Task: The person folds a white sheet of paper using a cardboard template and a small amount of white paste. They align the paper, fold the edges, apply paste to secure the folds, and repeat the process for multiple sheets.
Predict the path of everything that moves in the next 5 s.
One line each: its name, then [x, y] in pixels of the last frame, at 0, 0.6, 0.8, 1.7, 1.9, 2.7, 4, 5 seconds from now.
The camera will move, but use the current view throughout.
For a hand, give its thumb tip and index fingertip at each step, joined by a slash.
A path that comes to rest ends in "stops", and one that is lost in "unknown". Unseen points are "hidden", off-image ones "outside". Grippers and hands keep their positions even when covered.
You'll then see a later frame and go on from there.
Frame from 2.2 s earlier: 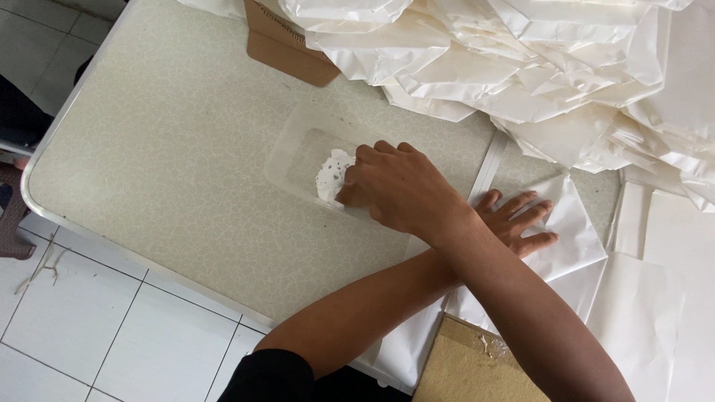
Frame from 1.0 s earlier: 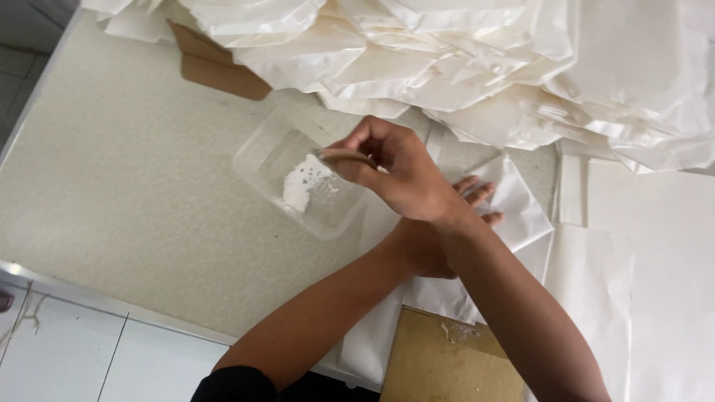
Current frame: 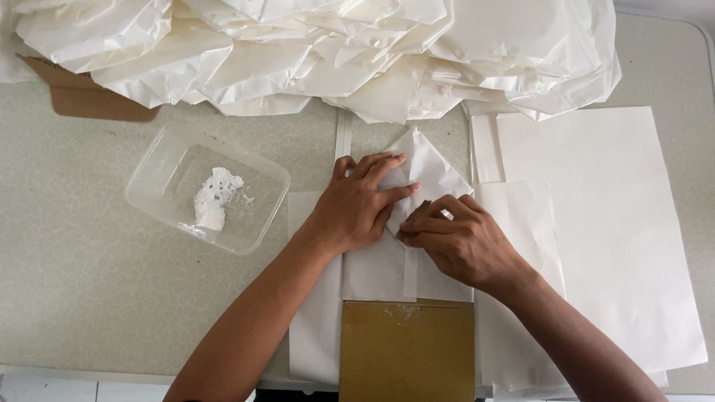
small brown cardboard paste spreader: [418, 214] [421, 215] [418, 233] [246, 218] stops
left hand: [393, 203]/[414, 192] [393, 202]/[414, 192] [391, 204]/[414, 192] [388, 204]/[415, 192] [390, 202]/[415, 190] [395, 163]/[398, 137] [397, 163]/[404, 157] [392, 179]/[401, 175]
right hand: [417, 235]/[410, 245] [421, 235]/[411, 246] [419, 254]/[410, 266] [397, 171]/[396, 168] [445, 132]/[458, 147] [434, 162]/[435, 145] [430, 167]/[432, 158] [429, 181]/[420, 177]

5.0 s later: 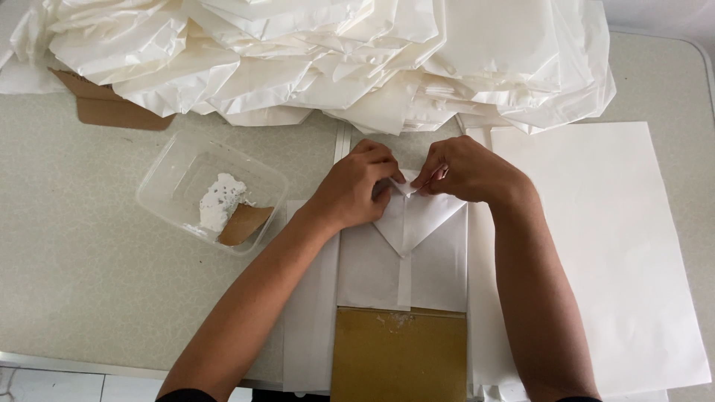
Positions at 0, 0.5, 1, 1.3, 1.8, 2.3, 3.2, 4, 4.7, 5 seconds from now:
left hand: [387, 188]/[397, 184] [392, 185]/[401, 196] [390, 191]/[397, 201] [386, 184]/[399, 190] [399, 238]/[402, 190] [398, 235]/[405, 191] [403, 223]/[408, 179] [403, 223]/[394, 217] [404, 211]/[400, 214] [410, 210]/[396, 209]
right hand: [424, 191]/[415, 187] [432, 191]/[420, 191] [425, 242]/[418, 204] [425, 234]/[417, 191] [421, 240]/[420, 185] [433, 225]/[428, 194] [444, 204]/[448, 193] [431, 216]/[425, 211] [418, 229]/[420, 202] [415, 229]/[418, 200]

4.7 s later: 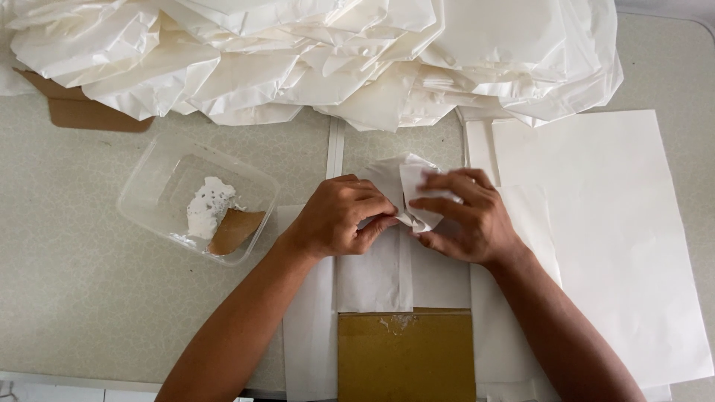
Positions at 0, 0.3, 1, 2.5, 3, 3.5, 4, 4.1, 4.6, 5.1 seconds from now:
left hand: [397, 217]/[392, 220] [403, 218]/[387, 216] [392, 202]/[388, 202] [401, 202]/[397, 195] [398, 193]/[391, 193] [385, 177]/[395, 175] [376, 172]/[363, 168] [373, 170]/[361, 170] [367, 164]/[352, 173] [368, 165]/[375, 161]
right hand: [412, 236]/[413, 207] [408, 235]/[411, 203] [423, 200]/[426, 203] [418, 209]/[409, 191] [426, 195]/[413, 191] [436, 176]/[426, 169] [424, 183]/[419, 159] [422, 183]/[419, 159] [420, 185]/[421, 159] [414, 184]/[418, 161]

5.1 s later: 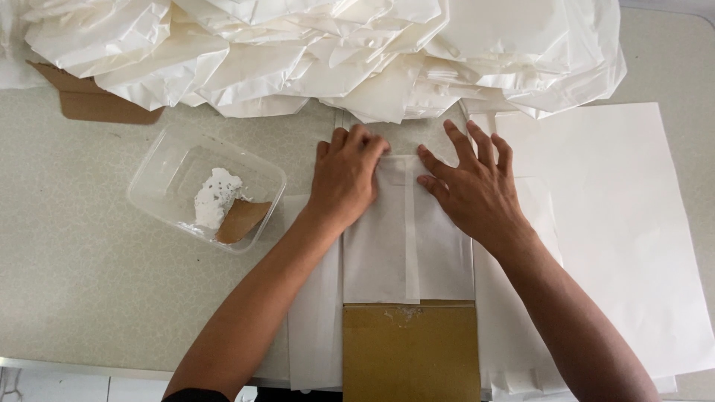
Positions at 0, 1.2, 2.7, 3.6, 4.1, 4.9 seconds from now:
folded white paper bag: [409, 229] [406, 242] [408, 202] [407, 215] [402, 196] [410, 202]
gold cardboard template: [409, 314] [409, 314] [439, 296] [470, 298] [519, 306] [536, 339]
left hand: [373, 159]/[380, 155] [393, 157]/[372, 168] [346, 135]/[346, 155] [358, 157]/[336, 180] [335, 138]/[320, 163] [299, 122]/[320, 157]
right hand: [419, 177]/[422, 155] [427, 179]/[439, 168] [416, 180]/[431, 135] [484, 209]/[482, 172] [537, 235]/[543, 232] [545, 258]/[572, 293]

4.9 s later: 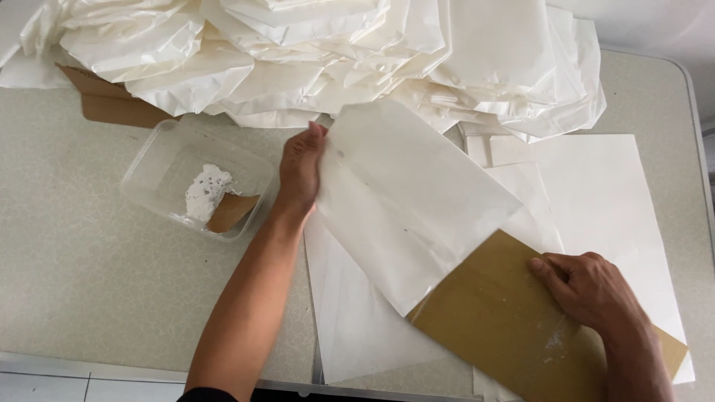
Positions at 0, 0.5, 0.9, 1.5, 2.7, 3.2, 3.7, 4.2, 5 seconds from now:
folded white paper bag: [411, 201] [423, 230] [420, 252] [423, 252] [421, 237] [418, 166] [415, 185] [428, 118] [422, 100]
gold cardboard template: [525, 324] [462, 294] stops
left hand: [313, 122]/[330, 156] [367, 153]/[350, 184] [391, 173]/[381, 201] [377, 176]/[366, 212] [355, 163]/[374, 184] [343, 149]/[352, 182] [368, 238]/[372, 223] [387, 202]/[383, 198] [404, 181]/[391, 180]
right hand: [533, 262]/[558, 296] [509, 246]/[495, 242] [417, 179]/[421, 160] [428, 167]/[431, 191] [446, 172]/[451, 179] [454, 199]/[470, 200] [413, 279]/[410, 237] [452, 191]/[500, 217] [426, 190]/[433, 180]

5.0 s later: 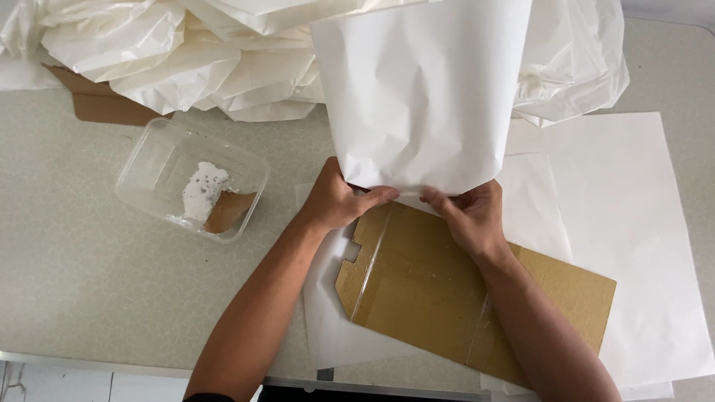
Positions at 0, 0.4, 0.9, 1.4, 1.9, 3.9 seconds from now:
folded white paper bag: [420, 95] [418, 97] [428, 105] [428, 116] [482, 103] hidden
left hand: [401, 188]/[387, 186] [385, 188]/[372, 186] [395, 189]/[384, 185] [401, 200]/[391, 188] [385, 179]/[350, 155] outside/[152, 16]
right hand: [427, 192]/[435, 182] [432, 181]/[436, 182] [426, 184]/[435, 185] [411, 183]/[428, 185] [443, 172]/[450, 171] [374, 85]/[388, 93]

